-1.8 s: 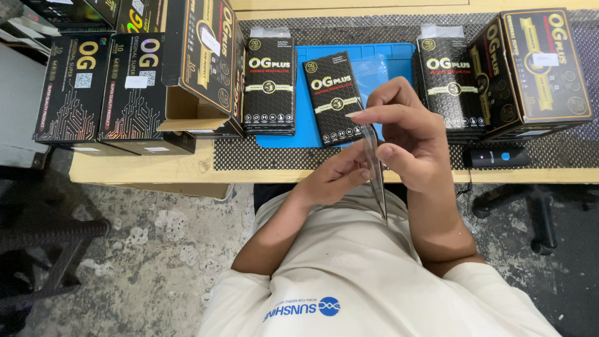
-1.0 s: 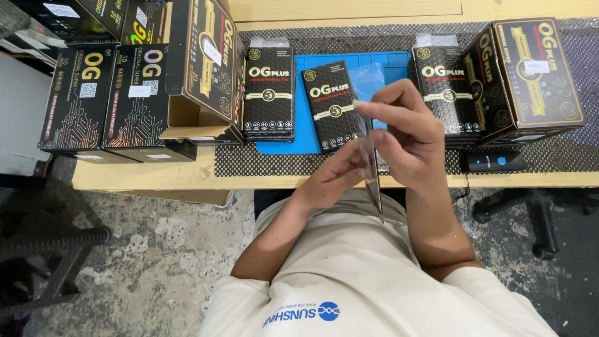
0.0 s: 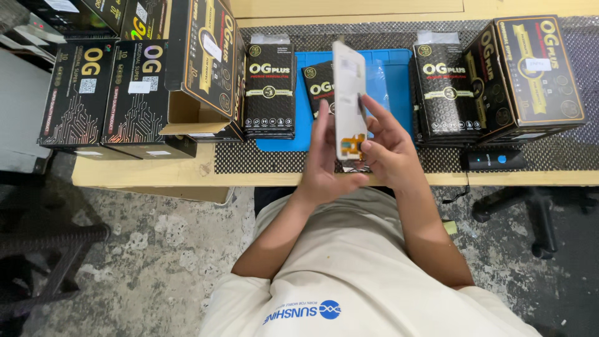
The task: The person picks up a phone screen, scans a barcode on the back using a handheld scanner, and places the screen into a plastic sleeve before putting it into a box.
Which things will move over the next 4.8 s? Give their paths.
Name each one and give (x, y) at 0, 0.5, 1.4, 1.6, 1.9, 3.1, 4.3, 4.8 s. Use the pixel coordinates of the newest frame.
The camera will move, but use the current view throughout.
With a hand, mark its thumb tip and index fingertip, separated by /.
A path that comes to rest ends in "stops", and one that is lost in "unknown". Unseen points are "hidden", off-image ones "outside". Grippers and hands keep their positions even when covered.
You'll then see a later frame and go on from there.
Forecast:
phone screen: (350, 103) (346, 108) (345, 119) (343, 122) (344, 124) (352, 145) (323, 93) (320, 97)
left hand: (376, 184)/(324, 104) (375, 171)/(346, 127) (372, 187)/(373, 181) (371, 189)/(374, 186) (370, 196)/(372, 198) (357, 166)/(357, 160) (334, 136)/(312, 101) (333, 140)/(310, 103)
right hand: (361, 143)/(365, 97) (364, 148)/(354, 109) (362, 157)/(351, 119) (364, 161)/(353, 122) (367, 166)/(354, 125) (358, 170)/(355, 155) (350, 140)/(339, 132) (354, 144)/(334, 137)

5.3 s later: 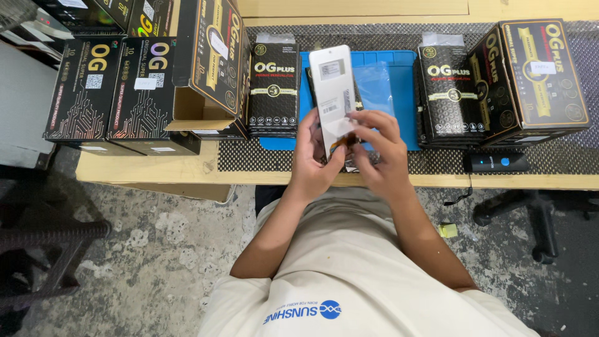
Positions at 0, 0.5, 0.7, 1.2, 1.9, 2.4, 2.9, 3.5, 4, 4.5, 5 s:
phone screen: (335, 101) (366, 134) (359, 136) (360, 137) (355, 135) (358, 140) (357, 137) (357, 135) stops
left hand: (345, 150)/(323, 106) (369, 174)/(362, 121) (370, 177)/(373, 127) (369, 178)/(368, 125) (368, 176)/(353, 113) (365, 182)/(358, 128) (364, 174)/(357, 118) (364, 173)/(355, 118) (365, 178)/(351, 121) (361, 172)/(349, 118) (362, 173)/(352, 120)
right hand: (358, 141)/(349, 130) (379, 135)/(377, 112) (375, 132)/(372, 111) (377, 134)/(364, 120) (376, 139)/(384, 109) (381, 141)/(379, 115) (380, 141)/(380, 114) (379, 144)/(376, 120) (416, 167)/(412, 148) (542, 161)/(530, 155) (481, 174)/(496, 149)

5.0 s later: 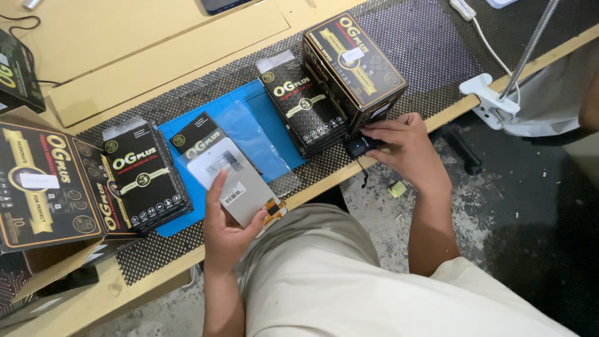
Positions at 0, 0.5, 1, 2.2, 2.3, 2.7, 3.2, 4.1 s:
black handheld barcode scanner: (367, 143) (384, 155) (343, 181) (295, 262) (296, 262) (295, 268) (332, 183) (351, 149)
left hand: (264, 215)/(226, 175) (268, 214)/(228, 172) (266, 215)/(226, 170) (262, 216)/(228, 176) (261, 217)/(229, 176) (261, 217)/(229, 176) (261, 215)/(233, 175) (266, 226)/(237, 192)
right hand: (363, 158)/(361, 133) (377, 168)/(374, 141) (350, 195)/(334, 169) (319, 261)/(311, 238) (327, 259)/(315, 238) (328, 255)/(314, 240) (331, 178)/(331, 166) (360, 158)/(353, 141)

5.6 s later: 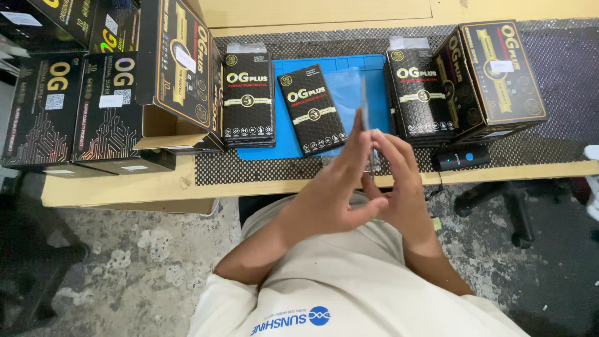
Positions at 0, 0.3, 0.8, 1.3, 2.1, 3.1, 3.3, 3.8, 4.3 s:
phone screen: (364, 126) (451, 122) (482, 122) (490, 123) (483, 123) (438, 91) (456, 81) (391, 88) (372, 103)
clear plastic sleeve: (348, 105) (348, 105) (356, 149) (344, 181) (339, 205) (344, 183) (342, 183) (345, 185) (339, 177)
left hand: (386, 203)/(370, 131) (389, 204)/(399, 150) (339, 180)/(335, 187) (336, 210)/(336, 203) (361, 183)/(358, 153) (341, 145)/(350, 125) (341, 144)/(348, 122) (342, 145)/(346, 122) (332, 130)/(320, 110)
right hand: (362, 171)/(377, 133) (416, 160)/(431, 133) (451, 161)/(476, 126) (458, 160)/(482, 129) (451, 161)/(476, 130) (435, 127)/(438, 106) (446, 118)/(449, 95) (380, 121)/(386, 99) (358, 146)/(363, 117)

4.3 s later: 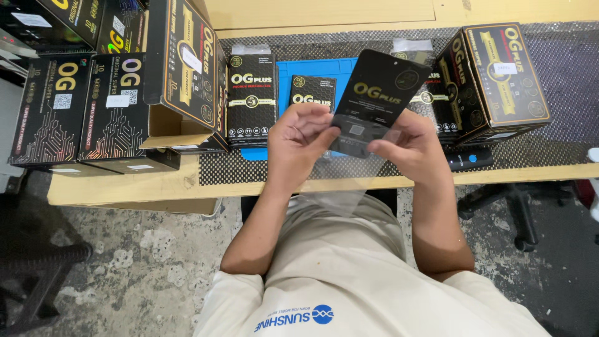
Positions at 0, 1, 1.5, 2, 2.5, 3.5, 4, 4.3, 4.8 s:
phone screen: (376, 103) (354, 156) (369, 131) (380, 116) (358, 115) (343, 144) (348, 163) (350, 163) (362, 163)
clear plastic sleeve: (343, 176) (360, 152) (375, 123) (386, 104) (369, 103) (352, 137) (356, 158) (359, 159) (368, 157)
left hand: (336, 130)/(324, 109) (356, 105)/(351, 104) (377, 103)/(374, 96) (338, 144)/(346, 134) (309, 122)/(322, 111) (291, 133)/(290, 111) (292, 137)/(303, 130) (295, 145)/(306, 136) (322, 150)/(304, 127)
right hand: (362, 146)/(367, 117) (386, 123)/(389, 93) (397, 116)/(399, 99) (439, 67)/(443, 41) (412, 87)/(419, 58) (395, 140)/(397, 123) (404, 144)/(396, 129) (417, 147)/(404, 141) (394, 148)/(414, 125)

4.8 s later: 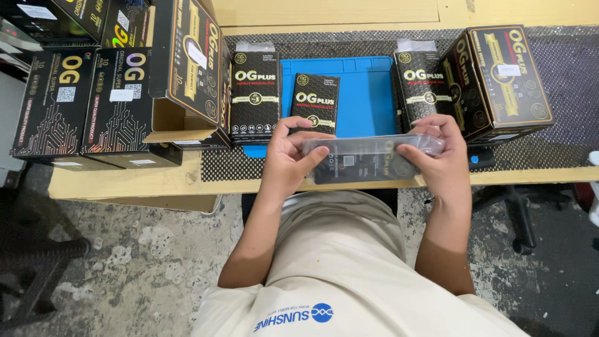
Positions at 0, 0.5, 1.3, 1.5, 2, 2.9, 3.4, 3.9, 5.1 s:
phone screen: (365, 163) (419, 172) (443, 174) (449, 179) (434, 192) (426, 191) (415, 177) (389, 183) hidden
clear plastic sleeve: (372, 157) (431, 170) (456, 172) (461, 177) (442, 189) (436, 187) (427, 174) (408, 178) hidden
flat black OG Plus box: (314, 112) (314, 112) (332, 136) (333, 153) (315, 181) (310, 173) (321, 179) (329, 185) (383, 139)
left hand: (326, 149)/(308, 126) (343, 150)/(340, 126) (341, 158)/(320, 107) (331, 181)/(335, 120) (319, 195)/(341, 150) (349, 195)/(348, 148) (356, 210)/(360, 148) (364, 207)/(369, 148) (336, 155)/(316, 105)
right hand: (397, 149)/(418, 126) (464, 161)/(465, 168) (498, 166)/(500, 165) (506, 170)/(507, 167) (481, 170)/(481, 163) (470, 167)/(474, 167) (451, 158)/(456, 164) (408, 185)/(398, 148) (357, 193)/(356, 167)

